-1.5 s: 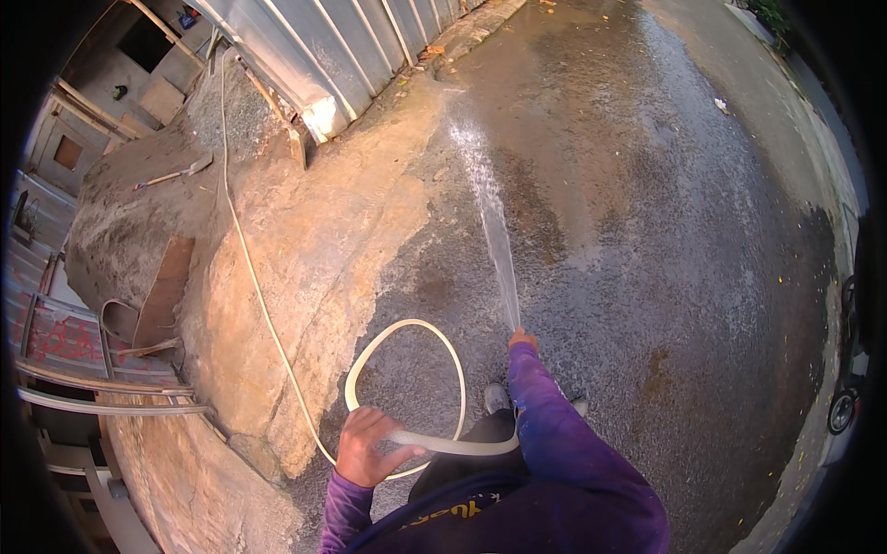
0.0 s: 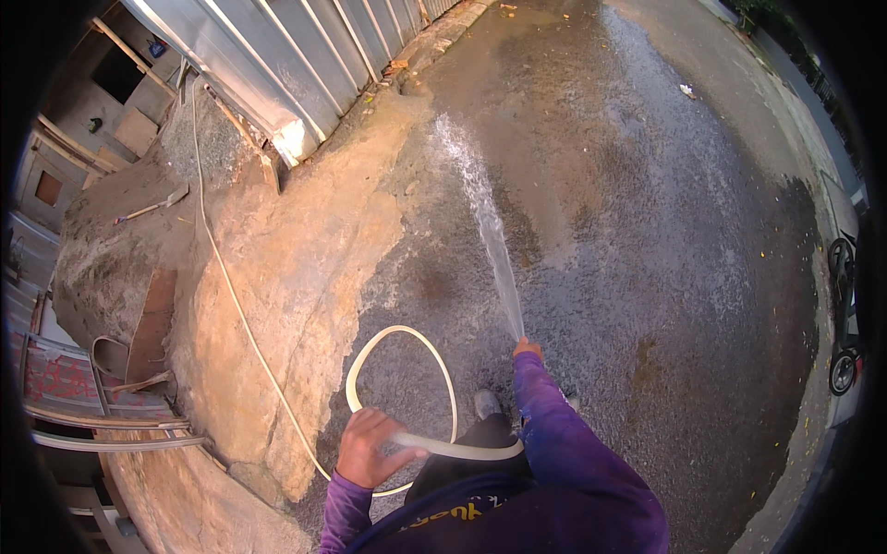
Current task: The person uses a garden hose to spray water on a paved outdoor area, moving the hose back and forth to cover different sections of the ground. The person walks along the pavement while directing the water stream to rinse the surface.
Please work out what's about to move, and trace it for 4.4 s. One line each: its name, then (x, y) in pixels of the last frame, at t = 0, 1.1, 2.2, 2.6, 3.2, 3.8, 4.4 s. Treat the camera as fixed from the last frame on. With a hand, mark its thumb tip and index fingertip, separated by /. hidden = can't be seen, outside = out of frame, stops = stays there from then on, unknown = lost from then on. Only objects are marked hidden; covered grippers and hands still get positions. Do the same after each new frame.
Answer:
cream garden hose: (450, 449) (472, 463) (558, 464) (571, 453) (571, 405) (587, 393) (600, 403)
left hand: (423, 450)/(403, 435) (459, 449)/(443, 429) (600, 459)/(585, 436) (612, 446)/(596, 424) (606, 373)/(588, 353) (608, 348)/(591, 326) (615, 350)/(599, 327)
right hand: (523, 336)/(528, 348) (561, 406)/(563, 419) (615, 396)/(616, 407) (618, 381)/(619, 390) (609, 344)/(611, 355) (632, 350)/(635, 362) (654, 363)/(654, 377)

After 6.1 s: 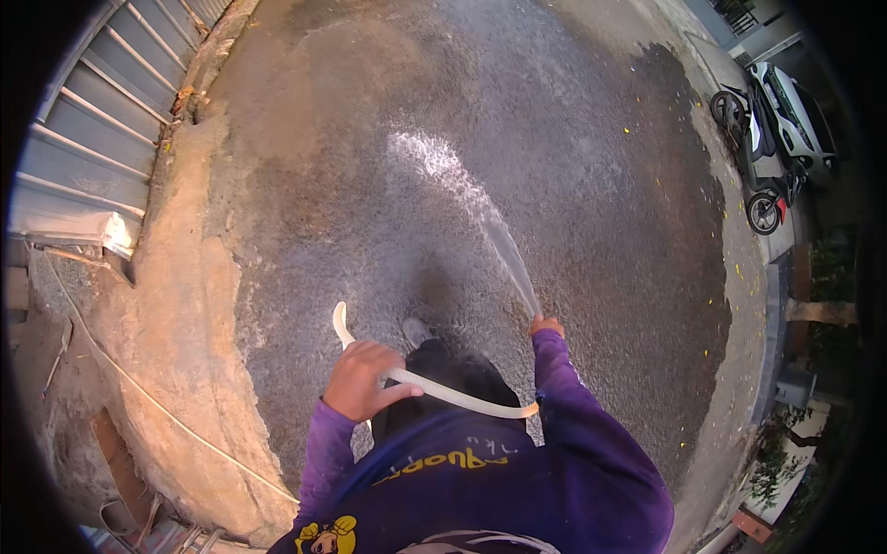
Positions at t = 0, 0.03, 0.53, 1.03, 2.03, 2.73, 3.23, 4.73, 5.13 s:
cream garden hose: (455, 397) (454, 397) (467, 380) (479, 362) (518, 321) (512, 323) (507, 323) (507, 315) (508, 310)
left hand: (420, 391)/(398, 367) (420, 391)/(397, 367) (423, 378)/(400, 354) (442, 363)/(417, 344) (525, 301)/(498, 291) (523, 300)/(492, 298) (513, 305)/(483, 301) (518, 297)/(487, 292) (519, 293)/(487, 290)
right hand: (535, 313)/(541, 323) (536, 311)/(542, 320) (543, 269)/(548, 276) (551, 258)/(556, 263) (521, 245)/(530, 250) (503, 236)/(512, 240) (485, 237)/(495, 242) (490, 214)/(497, 222) (481, 211)/(491, 217)

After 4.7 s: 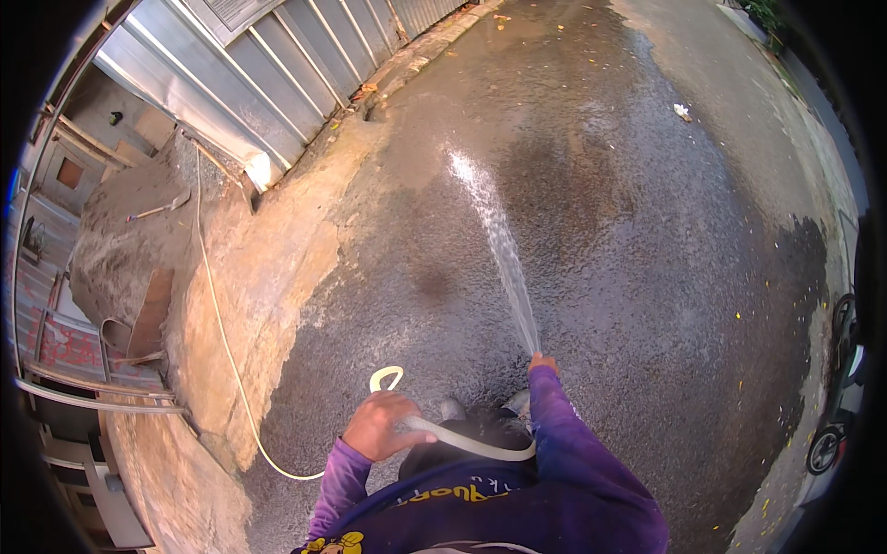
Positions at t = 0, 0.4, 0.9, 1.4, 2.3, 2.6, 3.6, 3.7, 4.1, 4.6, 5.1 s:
cream garden hose: (464, 443) (467, 440) (467, 436) (464, 431) (457, 432) (449, 435) (432, 430) (431, 428) (417, 422) (401, 415) (410, 422)
left hand: (433, 438)/(417, 418) (435, 436)/(417, 416) (435, 431)/(417, 412) (431, 426)/(412, 406) (416, 428)/(397, 409) (404, 432)/(388, 414) (369, 432)/(356, 414) (365, 431)/(353, 413) (345, 426)/(332, 407) (325, 417)/(315, 400) (348, 427)/(335, 404)
right hand: (536, 352)/(542, 361) (529, 346)/(540, 355) (521, 346)/(530, 354) (516, 338)/(528, 345) (510, 335)/(520, 343) (506, 333)/(518, 344) (502, 327)/(513, 338) (502, 326)/(513, 336) (488, 317)/(502, 327) (481, 309)/(492, 319) (495, 307)/(510, 317)

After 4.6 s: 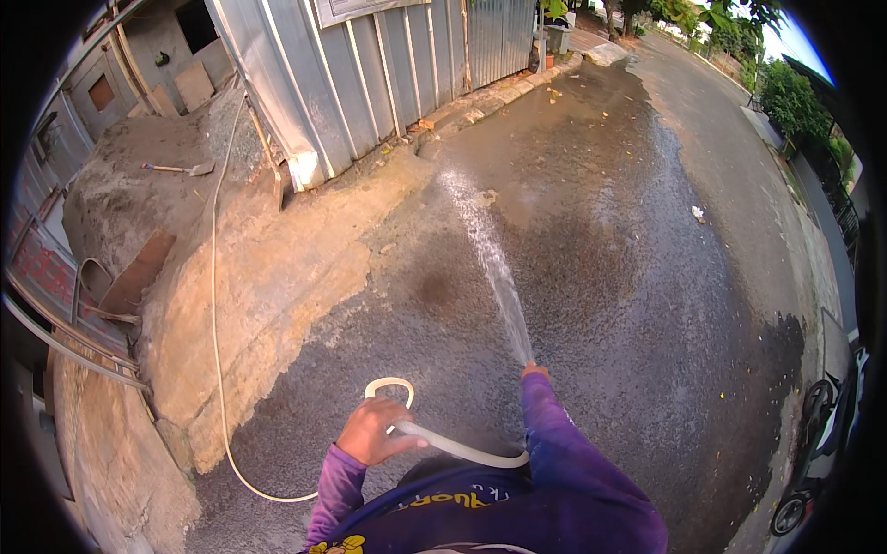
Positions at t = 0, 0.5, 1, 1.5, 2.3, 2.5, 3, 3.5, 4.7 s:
cream garden hose: (460, 450) (468, 458) (500, 434) (572, 383) (616, 380) (627, 375) (652, 394) (657, 395) (626, 474)
left hand: (425, 444)/(410, 424) (439, 457)/(423, 431) (495, 448)/(478, 427) (570, 402)/(559, 398) (642, 392)/(628, 389) (652, 385)/(635, 386) (657, 388)/(646, 396) (667, 325)/(665, 327) (601, 477)/(597, 461)
right hand: (530, 360)/(535, 372) (545, 360)/(552, 371) (551, 356)/(544, 369) (619, 324)/(612, 327) (652, 331)/(650, 335) (650, 342)/(646, 345) (670, 376)/(659, 375) (679, 400)/(669, 405) (704, 456)/(690, 460)

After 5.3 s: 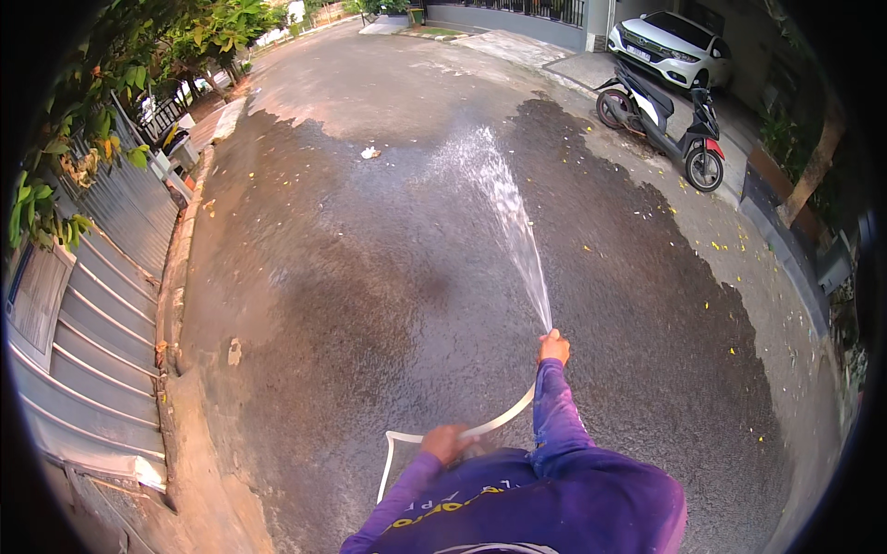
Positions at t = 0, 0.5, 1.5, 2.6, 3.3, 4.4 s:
cream garden hose: (499, 421) (496, 416) (498, 428) (496, 441) (511, 489) (538, 542)
left hand: (480, 437)/(466, 434) (476, 438)/(460, 436) (475, 445)/(462, 440) (471, 459)/(458, 454) (484, 504)/(473, 491) outside/(510, 540)
right hand: (550, 332)/(540, 339) (549, 329)/(538, 336) (553, 335)/(543, 344) (567, 369)/(555, 375) (602, 441)/(599, 443) (631, 528)/(623, 528)

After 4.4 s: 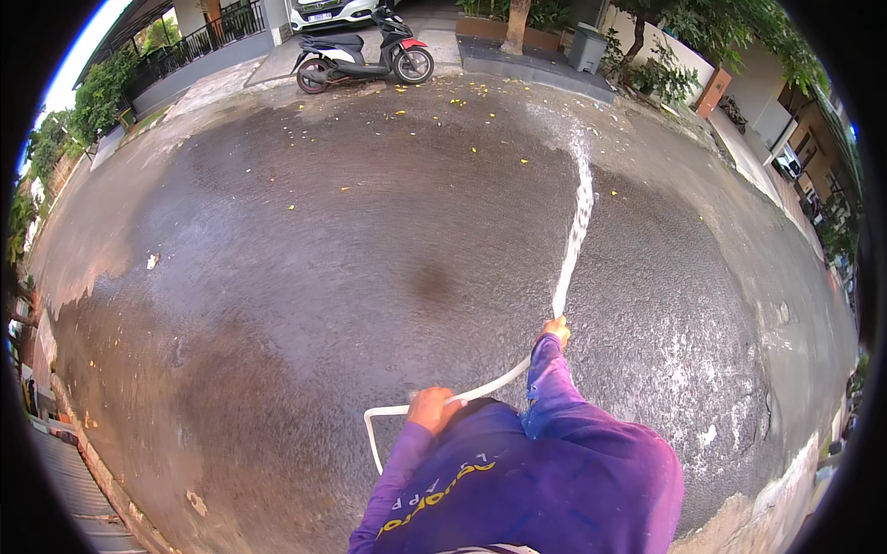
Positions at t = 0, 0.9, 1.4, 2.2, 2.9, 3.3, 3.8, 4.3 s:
cream garden hose: (488, 388) (402, 386) (340, 355) (253, 332) (221, 295) (204, 286) (211, 294) (203, 287)
left hand: (467, 402)/(452, 399) (376, 399)/(370, 397) (314, 373)/(311, 380) (242, 357)/(249, 369) (201, 316)/(209, 332) (194, 308)/(202, 324) (194, 337)/(200, 355) (183, 326)/(189, 345)
right hand: (554, 317)/(550, 324) (420, 296)/(427, 302) (351, 274)/(358, 279) (230, 268)/(235, 276) (207, 232)/(211, 242) (191, 222)/(194, 232) (218, 210)/(219, 219) (216, 203)/(216, 212)

